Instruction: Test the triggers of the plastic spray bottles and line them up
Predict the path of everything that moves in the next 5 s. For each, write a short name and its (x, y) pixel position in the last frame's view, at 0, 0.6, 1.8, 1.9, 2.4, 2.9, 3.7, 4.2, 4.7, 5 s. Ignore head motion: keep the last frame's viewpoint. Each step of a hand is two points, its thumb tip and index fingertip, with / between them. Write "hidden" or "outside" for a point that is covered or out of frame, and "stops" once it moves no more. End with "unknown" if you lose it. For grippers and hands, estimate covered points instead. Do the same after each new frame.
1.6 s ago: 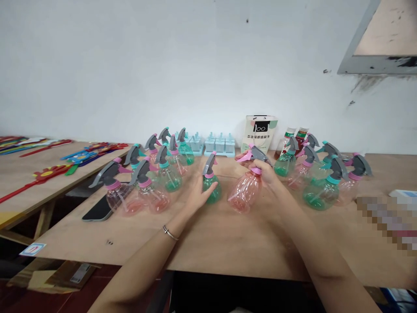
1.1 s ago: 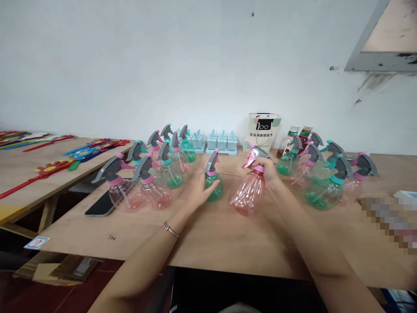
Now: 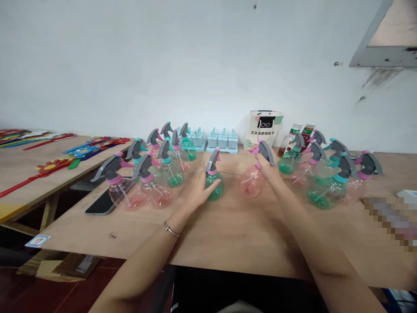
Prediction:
pink spray bottle: (254, 175) (263, 164) (272, 153) stops
green spray bottle with pink collar: (214, 182) (214, 181) (226, 184) (232, 185) (245, 183) (248, 185) (250, 188) (248, 180) (264, 172) (271, 168)
pink spray bottle: (154, 187) (154, 187) (154, 187) (154, 187) (154, 187) (175, 184) (206, 181) stops
left hand: (218, 180)/(212, 162) (218, 180)/(212, 162) (229, 191)/(222, 171) (234, 199)/(227, 175) (142, 170)/(105, 162) (183, 182)/(164, 170) (212, 179)/(204, 172) stops
right hand: (255, 153)/(254, 152) (257, 161)/(273, 153) (224, 181)/(234, 152) (220, 177)/(227, 153) (243, 160)/(237, 152) (246, 162)/(242, 157) (247, 164)/(244, 156) (252, 159)/(249, 153) unknown

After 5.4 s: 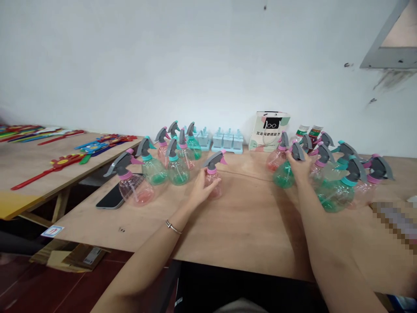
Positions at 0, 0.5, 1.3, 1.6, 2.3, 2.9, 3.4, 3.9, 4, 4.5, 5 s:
pink spray bottle: (213, 179) (221, 180) (244, 185) (249, 186) (253, 185) (248, 183) (249, 182) (278, 186) (291, 188) (302, 187) (306, 188)
green spray bottle with teal collar: (177, 167) (177, 167) (177, 167) (196, 172) (213, 178) (214, 179) (214, 179) (214, 179) (214, 179) (214, 179) (221, 180)
left hand: (218, 178)/(212, 171) (217, 178)/(220, 170) (179, 161)/(159, 153) (202, 171)/(193, 163) (219, 180)/(212, 165) (219, 180)/(213, 165) (219, 180)/(213, 164) (218, 180)/(213, 166) (218, 180)/(213, 166) (218, 180)/(212, 166) (221, 183)/(217, 168)
right hand: (287, 152)/(293, 149) (284, 159)/(290, 147) (241, 163)/(237, 157) (247, 163)/(238, 151) (255, 161)/(250, 155) (253, 159)/(249, 154) (253, 157)/(252, 154) (280, 161)/(278, 159) (291, 161)/(289, 158) (304, 165)/(309, 167) (294, 183)/(313, 178)

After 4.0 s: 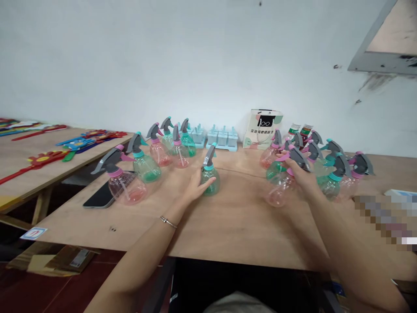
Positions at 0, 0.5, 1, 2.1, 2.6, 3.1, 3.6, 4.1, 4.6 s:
pink spray bottle: (283, 183) (293, 183) stops
green spray bottle with teal collar: (209, 176) (209, 176) (216, 177) (234, 183) (235, 184) (235, 185) (235, 181) (231, 183) (240, 170)
pink spray bottle: (180, 151) (180, 151) (180, 151) (178, 150) (194, 159) (204, 167) stops
left hand: (213, 177)/(207, 163) (213, 177)/(207, 163) (216, 180)/(212, 165) (188, 153)/(168, 143) (203, 167)/(188, 154) (213, 178)/(201, 161) stops
right hand: (283, 158)/(281, 155) (296, 162)/(299, 164) (286, 178)/(304, 173) (234, 163)/(228, 158) (237, 162)/(231, 156) (236, 165)/(229, 157) (238, 161)/(233, 155) (235, 165)/(230, 161) (239, 151)/(238, 148)

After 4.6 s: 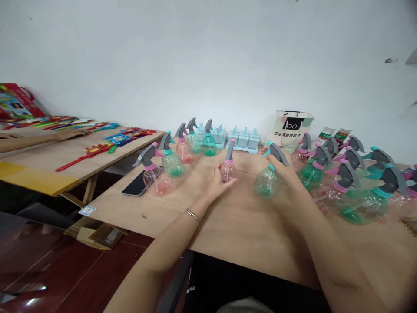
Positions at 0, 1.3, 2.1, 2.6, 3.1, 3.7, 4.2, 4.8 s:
green spray bottle with teal collar: (269, 176) (267, 155) (283, 153) stops
pink spray bottle: (228, 169) (230, 169) (236, 172) (249, 180) (257, 182) (256, 184) (262, 185) (258, 189)
green spray bottle with teal collar: (208, 142) (208, 142) (208, 142) (208, 142) (209, 143) (214, 150) (218, 159) (224, 175)
left hand: (235, 181)/(222, 164) (236, 182)/(225, 163) (242, 186)/(231, 165) (254, 196)/(242, 174) (212, 142)/(200, 134) (220, 148)/(210, 143) unknown
right hand: (265, 155)/(263, 151) (257, 162)/(279, 155) (265, 164)/(277, 156) (245, 161)/(248, 156) (262, 160)/(256, 152) (257, 158)/(248, 153) (266, 151)/(258, 154) (258, 151)/(254, 158)

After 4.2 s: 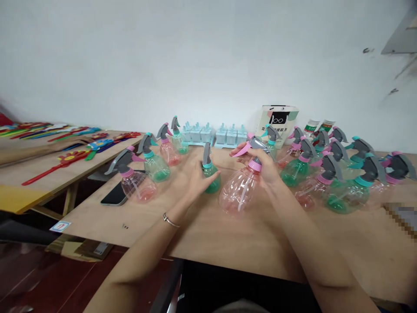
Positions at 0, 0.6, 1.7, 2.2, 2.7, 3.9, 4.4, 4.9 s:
pink spray bottle: (242, 184) (240, 189) (274, 168) (273, 165) stops
green spray bottle with teal collar: (204, 158) (210, 175) (210, 175) (211, 175) (216, 180) (232, 189) (237, 191) (239, 197)
pink spray bottle: (135, 183) (135, 183) (135, 183) (135, 183) (135, 183) hidden (205, 174) (205, 175)
right hand: (246, 148)/(240, 151) (239, 149)/(237, 156) (272, 143)/(274, 150) (271, 146)/(292, 140) (221, 168)/(226, 150) (234, 163)/(229, 153) (240, 163)/(235, 156) (237, 170)/(230, 165)

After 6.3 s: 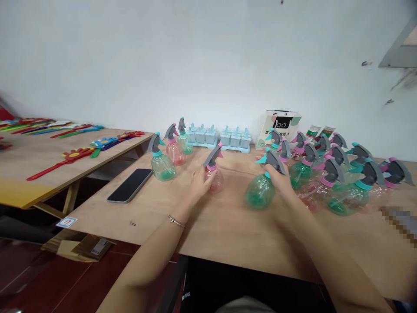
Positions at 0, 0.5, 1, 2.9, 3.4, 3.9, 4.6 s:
green spray bottle with teal collar: (262, 186) (287, 186) (289, 183) stops
pink spray bottle: (213, 176) (214, 175) (218, 174) hidden (238, 190) (239, 185) (249, 165)
green spray bottle with teal collar: (162, 163) (162, 163) (162, 163) (204, 168) stops
left hand: (215, 170)/(212, 164) (215, 170)/(211, 165) (218, 175)/(213, 163) (205, 168)/(200, 162) stops
right hand: (262, 166)/(258, 159) (290, 164)/(303, 158) (273, 192)/(290, 179) unknown

